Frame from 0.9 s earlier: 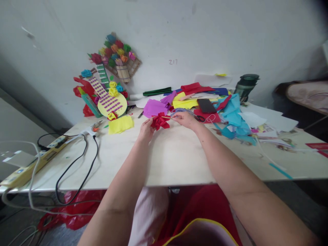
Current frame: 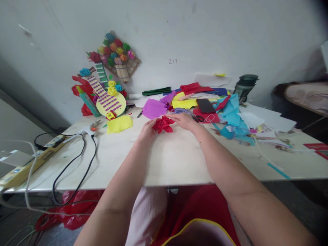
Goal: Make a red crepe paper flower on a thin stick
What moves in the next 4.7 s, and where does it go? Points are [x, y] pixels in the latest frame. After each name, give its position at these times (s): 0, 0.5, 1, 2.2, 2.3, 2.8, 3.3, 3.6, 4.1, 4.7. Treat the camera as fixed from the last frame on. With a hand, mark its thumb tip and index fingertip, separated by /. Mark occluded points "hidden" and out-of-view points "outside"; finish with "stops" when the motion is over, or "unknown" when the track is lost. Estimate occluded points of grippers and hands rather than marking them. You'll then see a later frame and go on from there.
red crepe paper flower: [163, 124] [161, 128] stops
left hand: [157, 120]/[160, 119] [159, 119]/[160, 121] [161, 122]/[160, 123] [163, 123]/[161, 124] [163, 124]/[162, 124] [162, 124]/[160, 124] [161, 121]/[160, 123] [162, 122]/[161, 123] [162, 123]/[161, 123] [161, 126]/[162, 121]
right hand: [171, 119]/[165, 115] [169, 121]/[162, 118] [168, 123]/[161, 120] [164, 122]/[162, 121] [164, 122]/[162, 121] [165, 121]/[162, 121] [164, 122]/[162, 122] stops

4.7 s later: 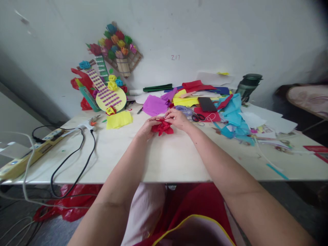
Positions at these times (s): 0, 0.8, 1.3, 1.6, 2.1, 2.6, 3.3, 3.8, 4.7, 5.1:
red crepe paper flower: [162, 127] [162, 128] [162, 128] [161, 127] [160, 125] [159, 120] [163, 117] [166, 118] [169, 121] [170, 122]
thin wooden stick: [167, 118] [167, 119] [167, 118] [167, 118] [170, 116] [175, 111] stops
left hand: [161, 123]/[162, 118] [161, 124]/[162, 119] [161, 122]/[163, 119] [161, 122]/[162, 119] [159, 120]/[159, 118] [157, 115]/[155, 111] [156, 112]/[154, 108] [160, 121]/[158, 111] [167, 127]/[160, 108] [168, 128]/[167, 115]
right hand: [166, 120]/[164, 121] [165, 122]/[165, 123] [166, 122]/[166, 123] [166, 122]/[165, 122] [168, 119]/[165, 118] [171, 115]/[174, 119] [172, 118]/[173, 118] [173, 113]/[173, 114] [173, 114]/[171, 112] [173, 114]/[168, 109]

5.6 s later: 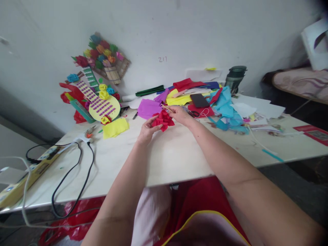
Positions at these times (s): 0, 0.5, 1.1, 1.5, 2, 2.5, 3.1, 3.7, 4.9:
red crepe paper flower: [163, 121] [159, 118] [161, 120] [159, 120] [159, 120] [160, 121] [161, 122] [160, 123] [156, 122]
thin wooden stick: [168, 109] [167, 110] [164, 115] [163, 115] [163, 115] [165, 114] [166, 116] [166, 116] [168, 113]
right hand: [167, 113]/[160, 108] [163, 119]/[159, 106] [162, 127]/[160, 106] [162, 122]/[159, 109] [162, 122]/[159, 108] [161, 123]/[161, 113] [162, 125]/[161, 116] [163, 126]/[160, 116] [166, 115]/[166, 116]

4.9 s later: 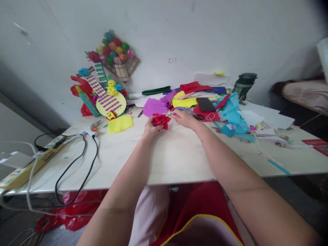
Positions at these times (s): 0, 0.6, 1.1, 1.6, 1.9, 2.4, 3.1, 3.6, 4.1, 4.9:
red crepe paper flower: [161, 122] [163, 124] [165, 125] [167, 126] [167, 126] [169, 128] stops
left hand: [165, 126]/[159, 117] [166, 128]/[162, 118] [167, 130]/[165, 119] [168, 131]/[167, 122] [168, 132]/[168, 123] [169, 133]/[167, 126] stops

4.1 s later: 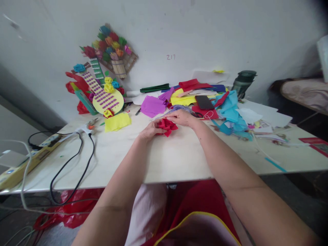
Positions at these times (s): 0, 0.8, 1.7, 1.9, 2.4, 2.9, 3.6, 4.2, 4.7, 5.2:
thin wooden stick: [169, 117] [169, 117] [170, 119] [170, 119] [169, 119] [169, 119] [170, 119] [170, 119] [170, 119] [192, 111]
left hand: [167, 132]/[168, 123] [168, 132]/[166, 124] [166, 125]/[168, 122] [163, 118]/[166, 121] [164, 119]/[164, 124] [164, 121]/[165, 122] [162, 118]/[163, 122] [164, 121]/[164, 124] [165, 124]/[162, 125] [160, 125]/[164, 123]
right hand: [168, 118]/[163, 117] [169, 118]/[164, 118] [171, 121]/[167, 120] [170, 122]/[167, 121] [169, 122]/[166, 122] [169, 121]/[170, 125] [168, 122]/[166, 123] [168, 122]/[168, 124] [169, 121]/[169, 123] [169, 120]/[168, 121]

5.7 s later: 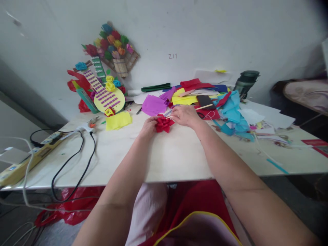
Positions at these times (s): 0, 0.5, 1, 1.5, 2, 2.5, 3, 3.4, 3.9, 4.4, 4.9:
red crepe paper flower: [163, 124] [161, 120] [159, 120] [162, 122] [163, 122] [161, 119] [165, 121] [165, 127] [165, 129] [166, 129] [167, 131]
thin wooden stick: [197, 108] [173, 110] [167, 116] [167, 116] [171, 112] [175, 110] [174, 110] [171, 113] [170, 114] stops
left hand: [159, 124]/[162, 117] [157, 122]/[158, 115] [156, 121]/[156, 115] [156, 118]/[158, 115] [157, 117]/[159, 115] [154, 115]/[156, 113] [158, 118]/[158, 113] [161, 117]/[161, 115] [164, 121]/[161, 117] [165, 121]/[164, 122] [166, 124]/[165, 125]
right hand: [171, 117]/[171, 117] [170, 114]/[172, 114] [163, 123]/[162, 112] [166, 124]/[162, 115] [167, 113]/[165, 114] [170, 113]/[173, 115] [171, 115]/[173, 117] [169, 119]/[168, 119] [167, 120]/[166, 120] stops

